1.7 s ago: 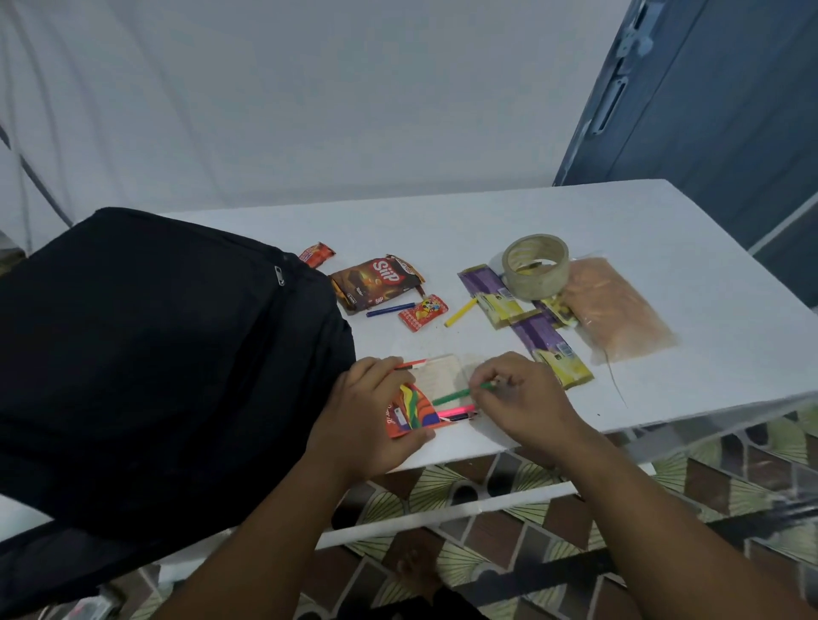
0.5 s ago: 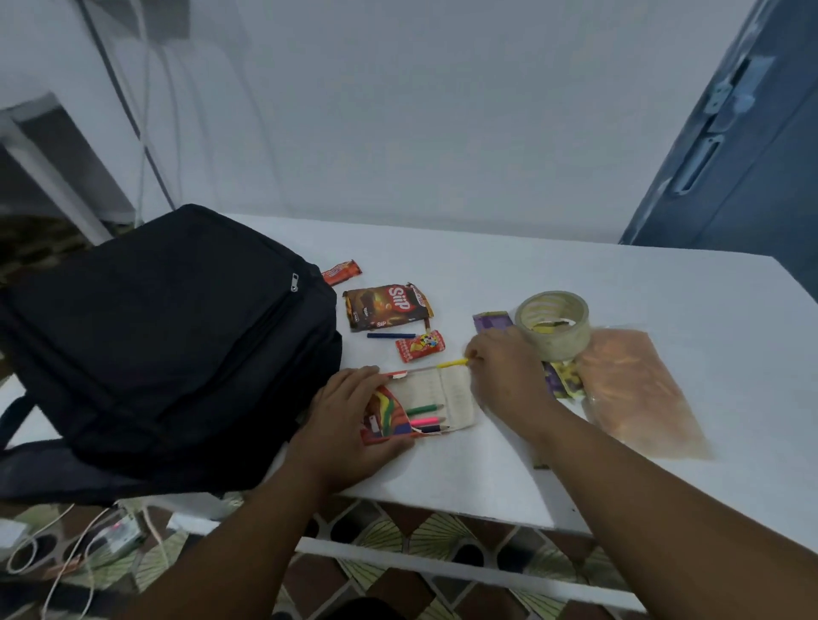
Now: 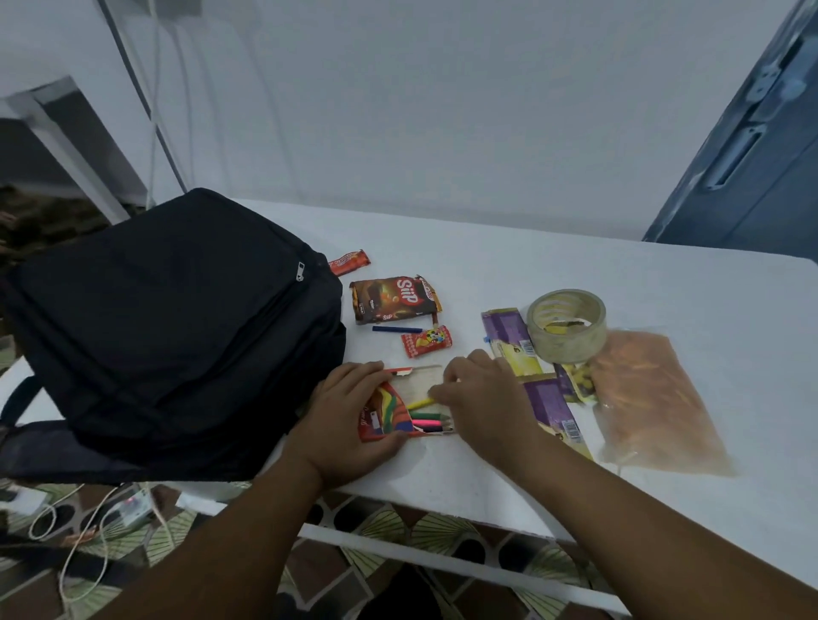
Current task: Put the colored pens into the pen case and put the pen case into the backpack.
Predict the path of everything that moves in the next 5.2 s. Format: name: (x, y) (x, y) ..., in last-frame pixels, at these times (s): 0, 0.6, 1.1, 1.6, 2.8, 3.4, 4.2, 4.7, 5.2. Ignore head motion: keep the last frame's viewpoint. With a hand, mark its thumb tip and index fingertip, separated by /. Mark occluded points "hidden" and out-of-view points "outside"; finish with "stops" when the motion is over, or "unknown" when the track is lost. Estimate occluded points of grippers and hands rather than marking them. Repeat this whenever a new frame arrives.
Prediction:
dark blue colored pencil: (397, 330) (389, 329) (426, 373) (421, 406) stops
orange colored pencil: hidden hidden hidden hidden hidden hidden (405, 284) (409, 394) (422, 395)
brown Siip snack packet: (395, 298) (395, 298) (395, 298) (395, 298) (395, 298) (378, 291) (424, 283) stops
right hand: (456, 410)/(432, 399) (403, 320)/(407, 312) (441, 363)/(438, 363) (428, 385)/(402, 385) (429, 383)/(410, 385) (403, 294)/(387, 291) (403, 303)/(399, 283) (417, 388)/(415, 391) (552, 352)/(539, 348)

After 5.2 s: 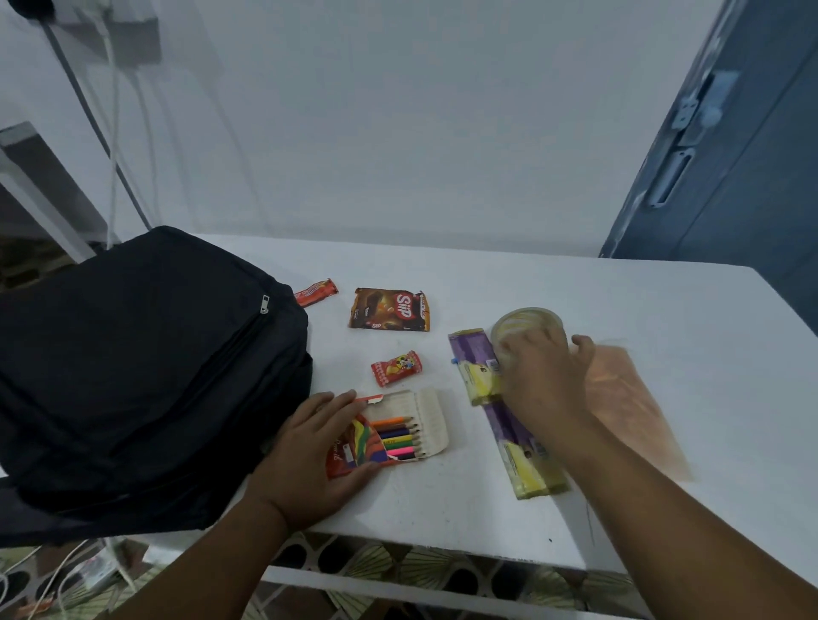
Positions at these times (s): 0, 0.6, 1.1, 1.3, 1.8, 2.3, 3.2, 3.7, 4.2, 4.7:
red colored-pencil box: (374, 432) (372, 433) (372, 433) (372, 432) (370, 435) (369, 434) (370, 432) (368, 426) (376, 400) (375, 373)
light blue colored pencil: (454, 362) (454, 362) (457, 359) (418, 358) (391, 414) (387, 419) hidden hidden hidden hidden
roll of clear tape: (528, 332) (463, 298) stops
left hand: (379, 460)/(365, 399) (379, 458)/(368, 404) (378, 459)/(368, 404) (380, 459)/(369, 404) (380, 459)/(367, 404) (380, 458)/(359, 394) (381, 464)/(369, 411) (382, 460)/(358, 403) (325, 382)/(315, 359) (301, 390)/(291, 365)
right hand: (516, 370)/(503, 367) (480, 325)/(467, 306) (469, 367)/(466, 377) (420, 367)/(412, 365) (390, 417)/(377, 395) (408, 414)/(389, 410) (403, 415)/(403, 392) (386, 413)/(393, 392) (397, 395)/(387, 377) (397, 371)/(394, 352)

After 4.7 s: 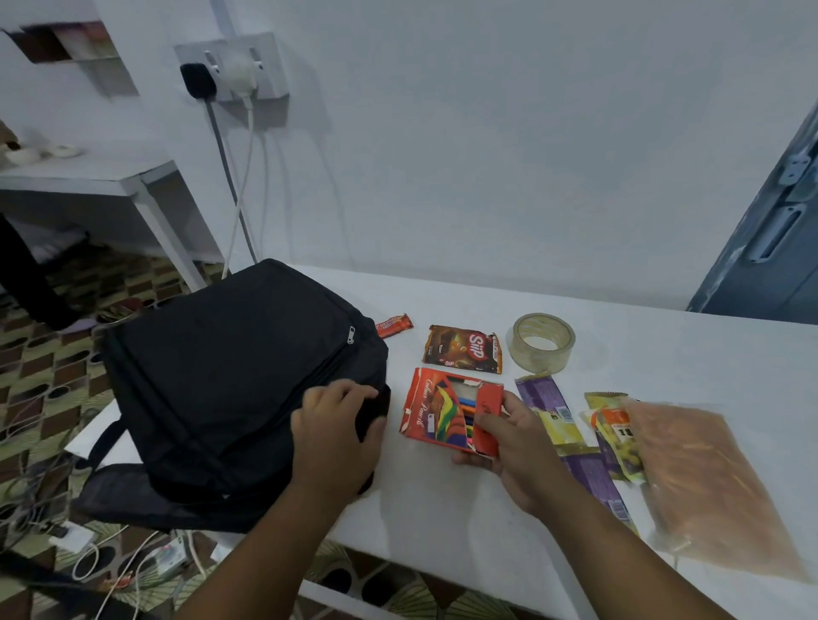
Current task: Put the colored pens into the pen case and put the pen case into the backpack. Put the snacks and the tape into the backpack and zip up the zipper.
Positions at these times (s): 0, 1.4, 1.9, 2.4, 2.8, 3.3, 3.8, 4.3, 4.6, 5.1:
black backpack: (243, 390) (244, 390) (219, 374) (218, 374) (232, 366) (243, 372) (252, 376) (255, 391) (263, 387) (249, 375)
red colored-pencil box: (451, 412) (298, 342) (263, 309) (276, 318) hidden hidden hidden hidden hidden hidden
roll of clear tape: (541, 343) (541, 343) (541, 343) (541, 343) (541, 343) (541, 343) (541, 343) (520, 321) (395, 297) (301, 383)
left hand: (382, 420)/(374, 395) (198, 306)/(215, 298) (198, 280)/(210, 274) (198, 294)/(230, 288) (252, 313)/(270, 303) (350, 341)/(365, 331) (387, 408)/(381, 370) (290, 334)/(301, 302) (285, 322)/(277, 307) (265, 289)/(258, 256)
right hand: (473, 412)/(470, 393) (316, 346)/(313, 328) (264, 308)/(250, 296) (276, 323)/(284, 315) (302, 316)/(291, 315) (366, 355)/(386, 343) (408, 344)/(417, 335) (506, 343)/(505, 342) (387, 324)/(388, 314) (298, 416)/(296, 409)

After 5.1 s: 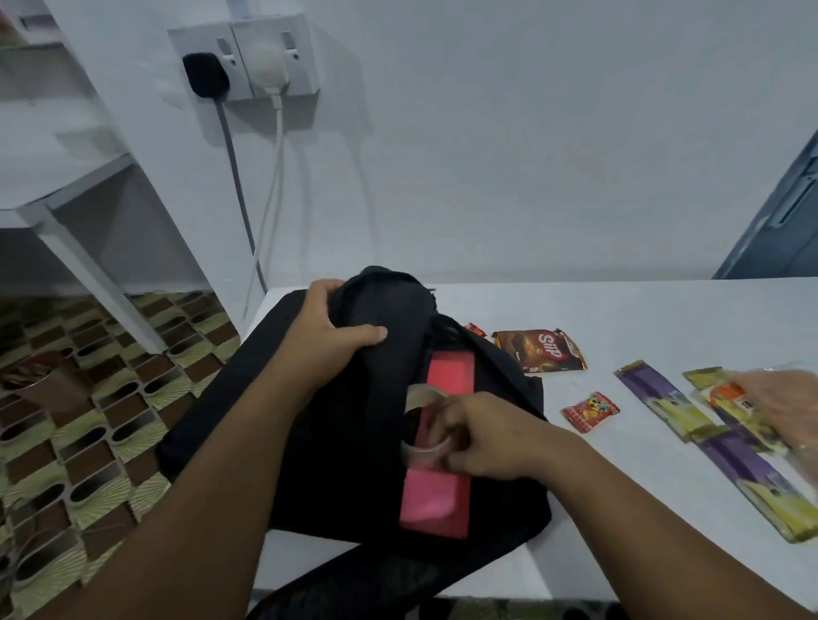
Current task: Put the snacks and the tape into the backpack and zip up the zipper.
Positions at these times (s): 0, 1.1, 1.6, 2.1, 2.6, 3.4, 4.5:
black backpack: (351, 428) (358, 442) (370, 426) (386, 434) (366, 433) (362, 431) (362, 438)
brown Siip snack packet: (539, 350) (539, 350) (539, 350) (539, 350) (539, 350) (539, 350) (490, 287)
slim red candy bar: (476, 330) (476, 330) (476, 330) (466, 319) (457, 355) (428, 384) (428, 384)
left hand: (386, 325)/(357, 286) (425, 396)/(374, 388) (426, 362)/(418, 364) (419, 360)/(416, 367) (417, 349)/(419, 352) (416, 343)/(420, 337) (404, 356)/(400, 340)
right hand: (444, 465)/(438, 457) (499, 409)/(520, 348) (480, 358)/(490, 352) (473, 328)/(472, 322) (442, 352)/(457, 345) (537, 317)/(527, 304) (469, 303)/(509, 265)

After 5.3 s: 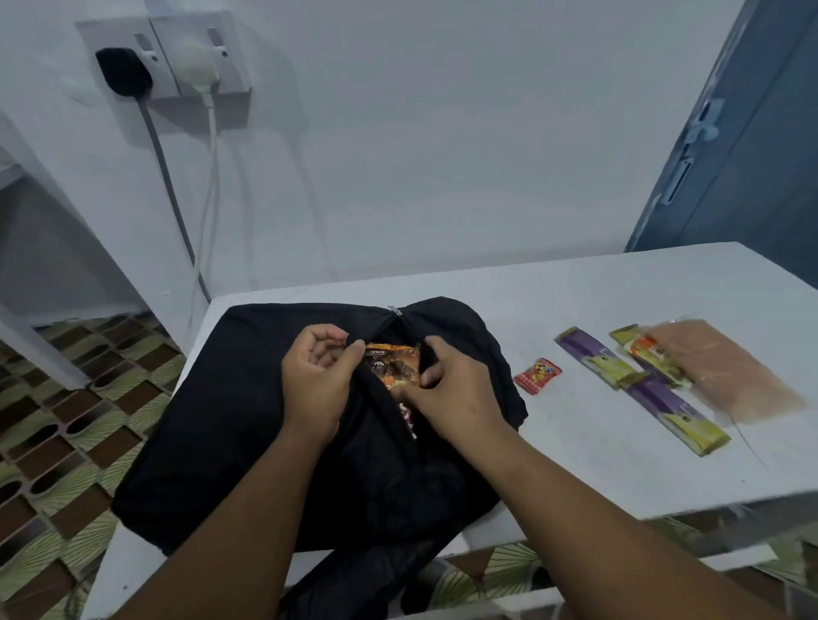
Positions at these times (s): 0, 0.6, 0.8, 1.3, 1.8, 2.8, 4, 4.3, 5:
black backpack: (320, 428) (333, 430) (333, 433) (334, 434) (331, 429) (413, 416) (426, 420) (463, 392) (498, 364)
small red cartoon candy packet: (537, 375) (537, 375) (524, 379) (493, 331) (389, 374) hidden hidden hidden hidden
purple and yellow snack bar: (597, 357) (597, 357) (597, 357) (597, 357) (597, 357) (578, 345) (538, 327) stops
left hand: (359, 345)/(344, 338) (421, 377)/(390, 360) (418, 384)/(393, 378) (380, 356)/(387, 358) (362, 348)/(367, 348) (477, 337)/(480, 351) (371, 334)/(299, 330) (408, 317)/(340, 319) (597, 309)/(553, 294)
right hand: (397, 386)/(419, 350) (499, 333)/(485, 322) (528, 376)/(524, 363) (492, 332)/(481, 315) (407, 412)/(369, 393) (590, 370)/(592, 354) (523, 371)/(552, 355) (556, 347)/(575, 327) (660, 313)/(651, 318)

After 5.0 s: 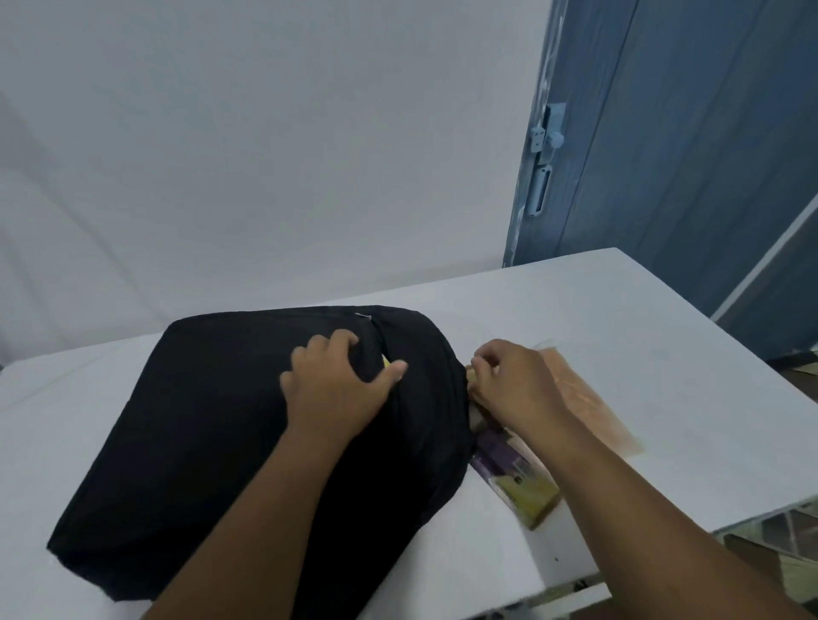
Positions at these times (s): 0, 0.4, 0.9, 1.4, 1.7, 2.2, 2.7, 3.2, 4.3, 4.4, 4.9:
black backpack: (268, 447) (266, 439) (261, 444) (260, 444) (257, 439) (265, 427) (272, 434) (263, 437) (264, 439) (260, 440) (247, 441)
purple and yellow snack bar: (516, 474) (506, 472) (481, 328) (346, 343) (332, 365) (364, 390) (364, 390) (364, 390) (364, 390) (364, 390) hidden
orange and yellow snack packet: (492, 401) (492, 401) (492, 401) (492, 401) (492, 401) (476, 378) (479, 331) (355, 385) (362, 412) (362, 412) hidden
short gold and purple snack packet: (476, 379) (476, 379) (476, 379) (476, 379) (476, 379) (476, 379) (476, 379) (476, 379) (481, 338) (465, 316) (343, 381)
left hand: (398, 363)/(357, 346) (366, 386)/(355, 356) (312, 380)/(322, 352) (317, 368)/(310, 334) (318, 357)/(313, 327) (363, 377)/(352, 359) (333, 364)/(335, 338) (321, 346)/(324, 317) (336, 381)/(335, 338) (328, 375)/(328, 332) (309, 371)/(310, 321)
right hand: (479, 358)/(474, 363) (487, 468)/(499, 457) (472, 317)/(489, 292) (344, 324)/(370, 291) (331, 378)/(322, 369) (486, 391)/(481, 399) (489, 295)/(485, 287) (356, 363)/(357, 351) (498, 320)/(486, 328) (488, 299)/(476, 299) (330, 390)/(320, 361)

